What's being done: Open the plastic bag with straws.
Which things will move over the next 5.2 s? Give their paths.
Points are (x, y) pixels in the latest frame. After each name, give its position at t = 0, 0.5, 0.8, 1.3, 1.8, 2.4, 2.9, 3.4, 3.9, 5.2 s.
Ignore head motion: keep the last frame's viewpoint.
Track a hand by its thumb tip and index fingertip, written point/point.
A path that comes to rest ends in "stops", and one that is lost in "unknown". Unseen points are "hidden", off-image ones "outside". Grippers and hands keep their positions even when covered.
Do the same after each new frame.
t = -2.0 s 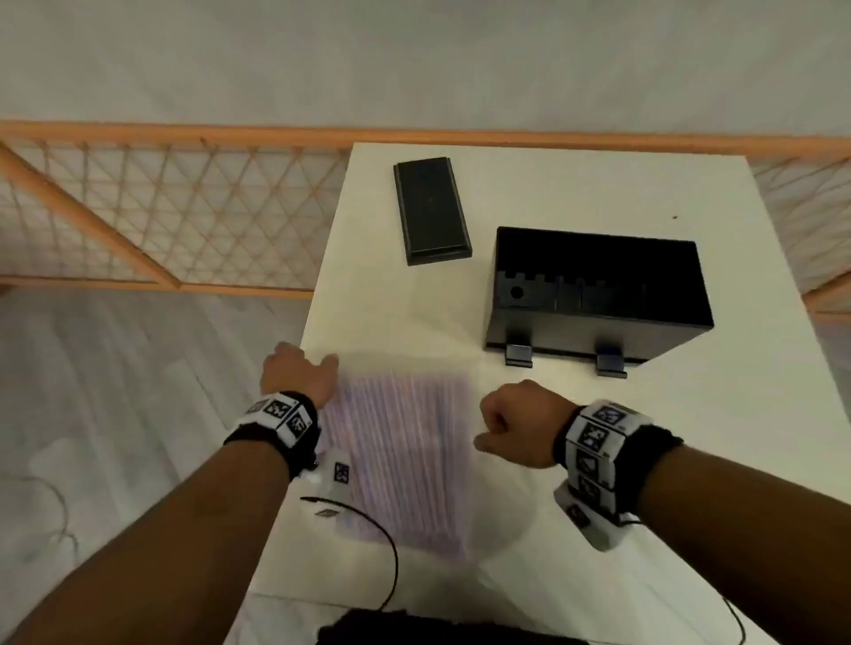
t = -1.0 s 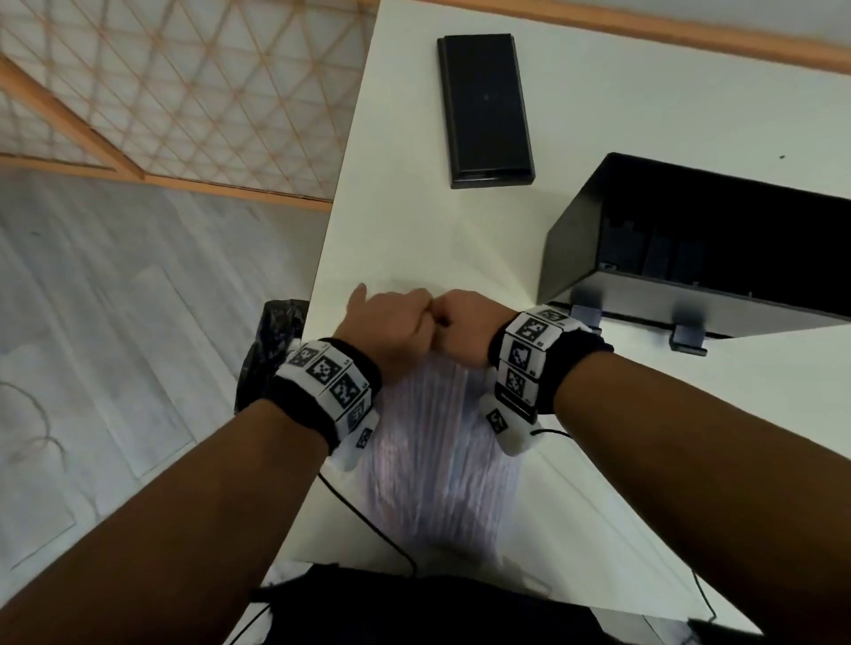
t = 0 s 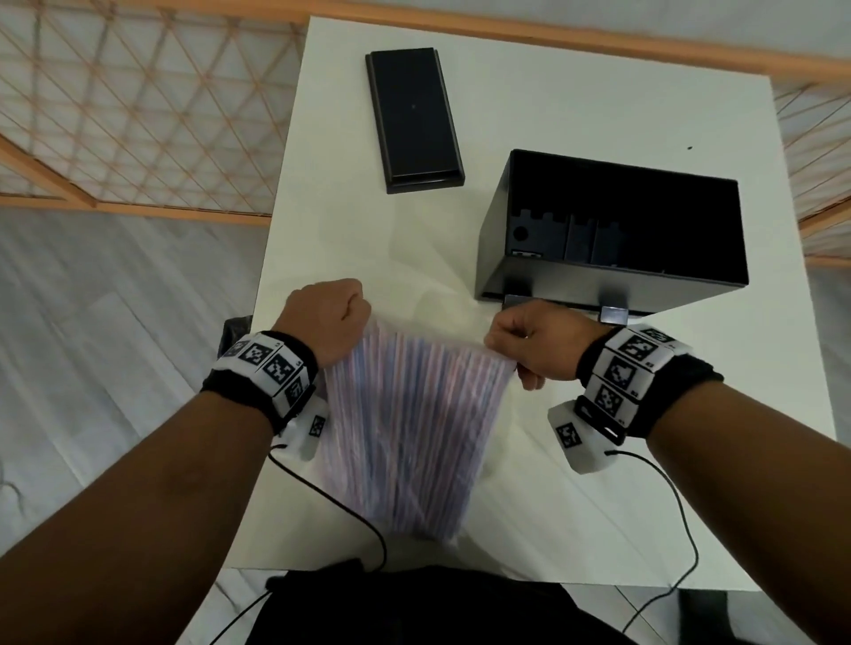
clear plastic bag: (412, 426) (441, 310) (400, 281) (419, 255) (410, 338) (409, 256) (501, 174) (679, 11) (690, 6) (723, 139)
bundle of pink and blue straws: (412, 428) (444, 315) (397, 279) (412, 246) (409, 364) (427, 294) (550, 174) outside outside (724, 143)
left hand: (358, 300)/(346, 318) (383, 204)/(372, 238) (290, 167)/(274, 198) (305, 188)/(339, 238) (349, 269)/(385, 358) (345, 158)/(434, 175) (504, 134)/(526, 160) (715, 98)/(634, 69) (617, 193)/(613, 90) (647, 232)/(673, 77)
right hand: (488, 334)/(504, 360) (511, 251)/(513, 281) (492, 235)/(483, 266) (499, 204)/(480, 226) (441, 188)/(424, 227) (409, 174)/(428, 211) (512, 142)/(488, 145) (634, 168)/(665, 8) (668, 139)/(711, 3) (672, 249)/(701, 138)

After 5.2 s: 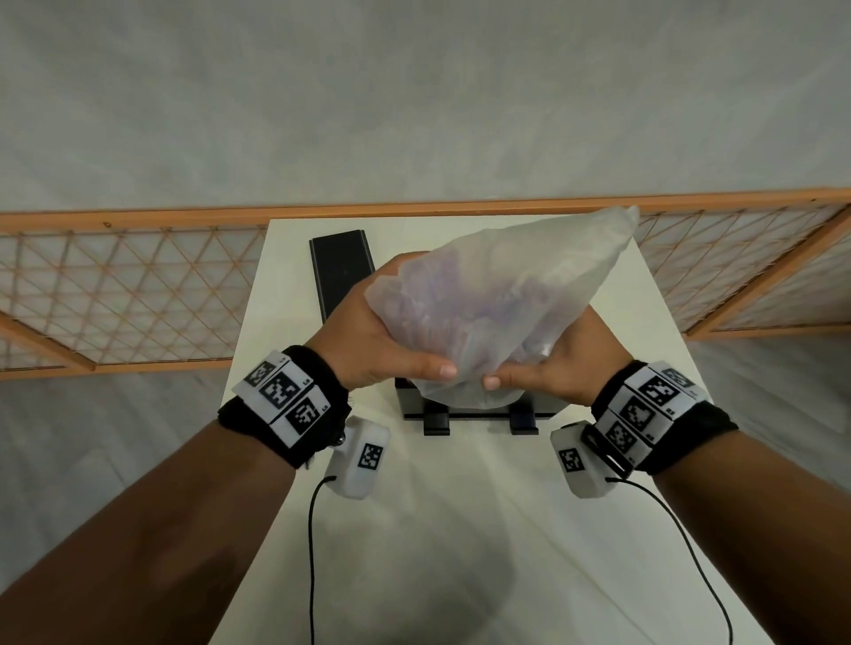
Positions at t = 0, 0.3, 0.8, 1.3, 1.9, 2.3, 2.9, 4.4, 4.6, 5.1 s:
clear plastic bag: (492, 303) (490, 311) (484, 302) (470, 312) (456, 284) (453, 296) (451, 278) (443, 266) (452, 262) (474, 161)
bundle of pink and blue straws: (459, 319) (464, 323) (464, 333) (452, 332) (449, 329) (449, 330) (443, 336) (441, 375) (447, 365) (447, 365)
left hand: (452, 371)/(447, 273) (443, 351)/(420, 290) (444, 359)/(438, 289) (441, 364)/(442, 309) (406, 275)/(396, 249) (383, 256)/(401, 260) (423, 255)/(399, 242) (330, 213)/(354, 229) (333, 170)/(365, 196) (422, 256)/(389, 186)
right hand: (484, 377)/(493, 299) (518, 325)/(528, 268) (527, 265)/(519, 272) (473, 319)/(479, 274) (495, 251)/(499, 256) (485, 261)/(484, 264) (490, 247)/(490, 252) (469, 248)/(483, 209) (484, 228)/(484, 227) (552, 127)/(544, 144)

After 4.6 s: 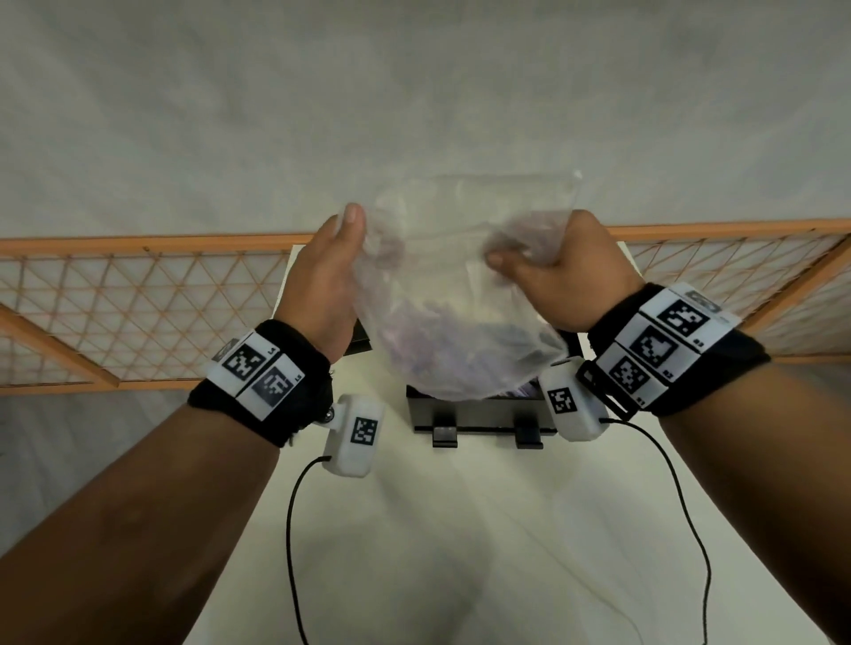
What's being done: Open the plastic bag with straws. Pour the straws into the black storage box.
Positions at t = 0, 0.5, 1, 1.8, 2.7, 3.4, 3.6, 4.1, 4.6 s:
clear plastic bag: (459, 279) (476, 194) (454, 232) (381, 251) (350, 374) (323, 382) stops
bundle of pink and blue straws: (455, 354) (455, 354) (455, 354) (455, 354) (455, 354) (455, 354) (442, 371) (409, 366) (421, 359)
left hand: (360, 201)/(385, 223) (433, 272)/(406, 214) (382, 247)/(402, 255) (378, 245)/(380, 221) (360, 417)/(356, 413) (385, 433)/(349, 397) (394, 443)/(359, 390) (429, 445)/(409, 398) (436, 443)/(422, 402)
right hand: (487, 250)/(488, 250) (542, 167)/(535, 181) (518, 211)/(627, 127) (466, 264)/(448, 256) (533, 414)/(527, 408) (518, 397)/(515, 384) (523, 395)/(518, 399) (510, 406)/(512, 409) (515, 396)/(488, 394)

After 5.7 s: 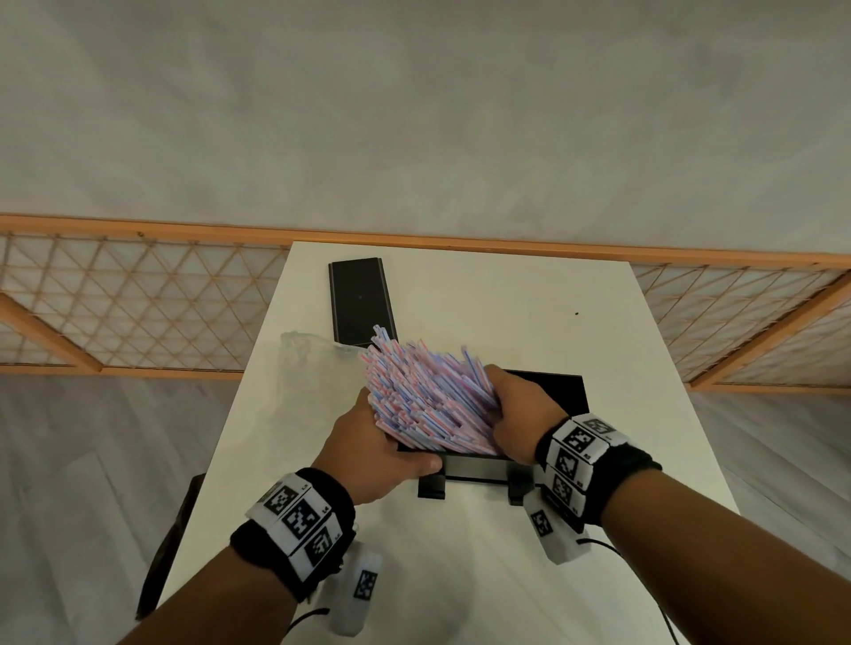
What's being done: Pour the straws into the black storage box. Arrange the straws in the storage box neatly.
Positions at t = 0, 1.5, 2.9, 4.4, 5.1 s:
bundle of pink and blue straws: (428, 399) (450, 395) (427, 390) (437, 399) (443, 399)
left hand: (436, 462)/(412, 411) (422, 394)/(427, 421) (433, 397)/(428, 436) (413, 400)/(416, 439) (421, 383)/(395, 437)
right hand: (496, 418)/(476, 390) (472, 443)/(485, 450) (474, 399)/(478, 381) (465, 440)/(470, 452) (485, 450)/(505, 429)

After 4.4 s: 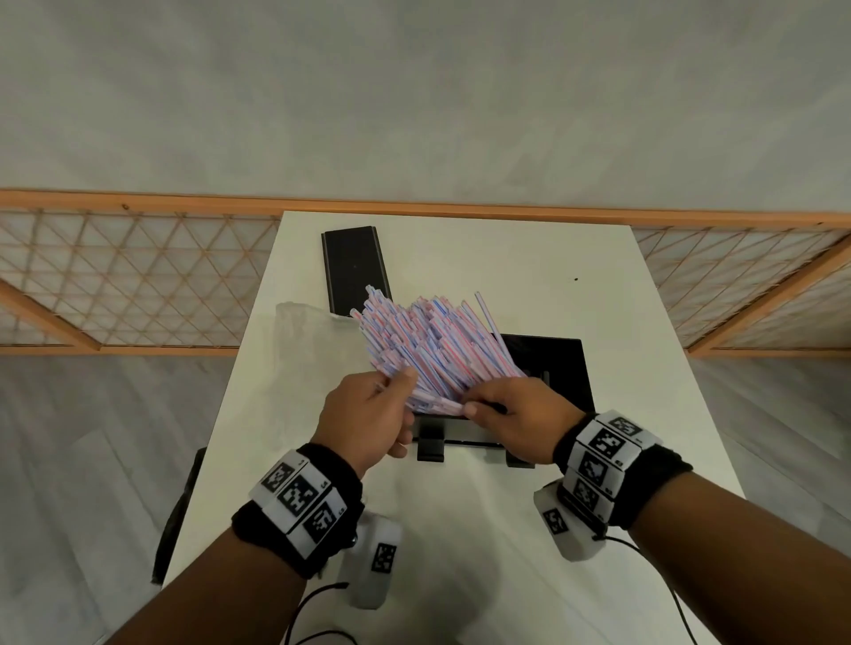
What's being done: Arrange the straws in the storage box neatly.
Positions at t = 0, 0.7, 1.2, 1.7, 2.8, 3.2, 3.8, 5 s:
left hand: (411, 365)/(414, 404) (418, 347)/(393, 403) (420, 353)/(403, 382) (437, 362)/(392, 356) (424, 353)/(404, 351) (426, 354)/(395, 352) (426, 361)/(373, 346) (446, 393)/(383, 346)
right hand: (463, 404)/(468, 416) (484, 413)/(503, 392) (481, 406)/(517, 432) (479, 402)/(517, 406) (473, 443)/(473, 425) (452, 435)/(486, 435) (435, 445)/(463, 435) (494, 402)/(527, 405)

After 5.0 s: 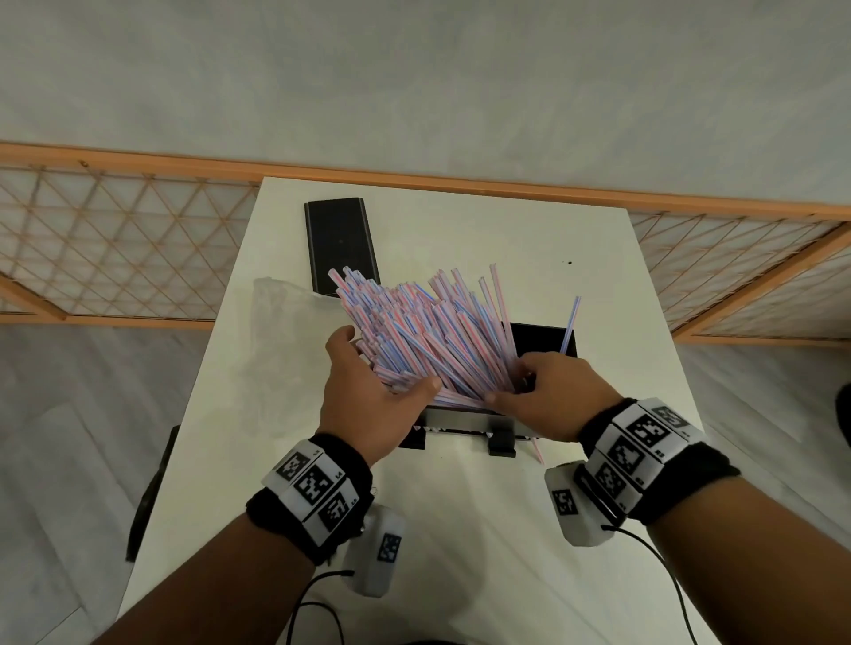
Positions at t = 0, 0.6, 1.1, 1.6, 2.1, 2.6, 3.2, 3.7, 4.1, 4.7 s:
left hand: (435, 382)/(368, 330) (432, 372)/(370, 318) (426, 343)/(359, 303) (427, 343)/(367, 319) (406, 332)/(368, 321) (391, 329)/(368, 320) (391, 314)/(359, 323) (409, 329)/(387, 330) (422, 331)/(405, 299) (436, 316)/(396, 270)
right hand: (485, 393)/(519, 396) (531, 348)/(549, 337) (500, 349)/(499, 316) (504, 392)/(498, 369) (483, 344)/(470, 324) (493, 370)/(505, 325) (480, 360)/(488, 352) (461, 402)/(476, 359) (460, 400)/(467, 358) (461, 371)/(462, 325)

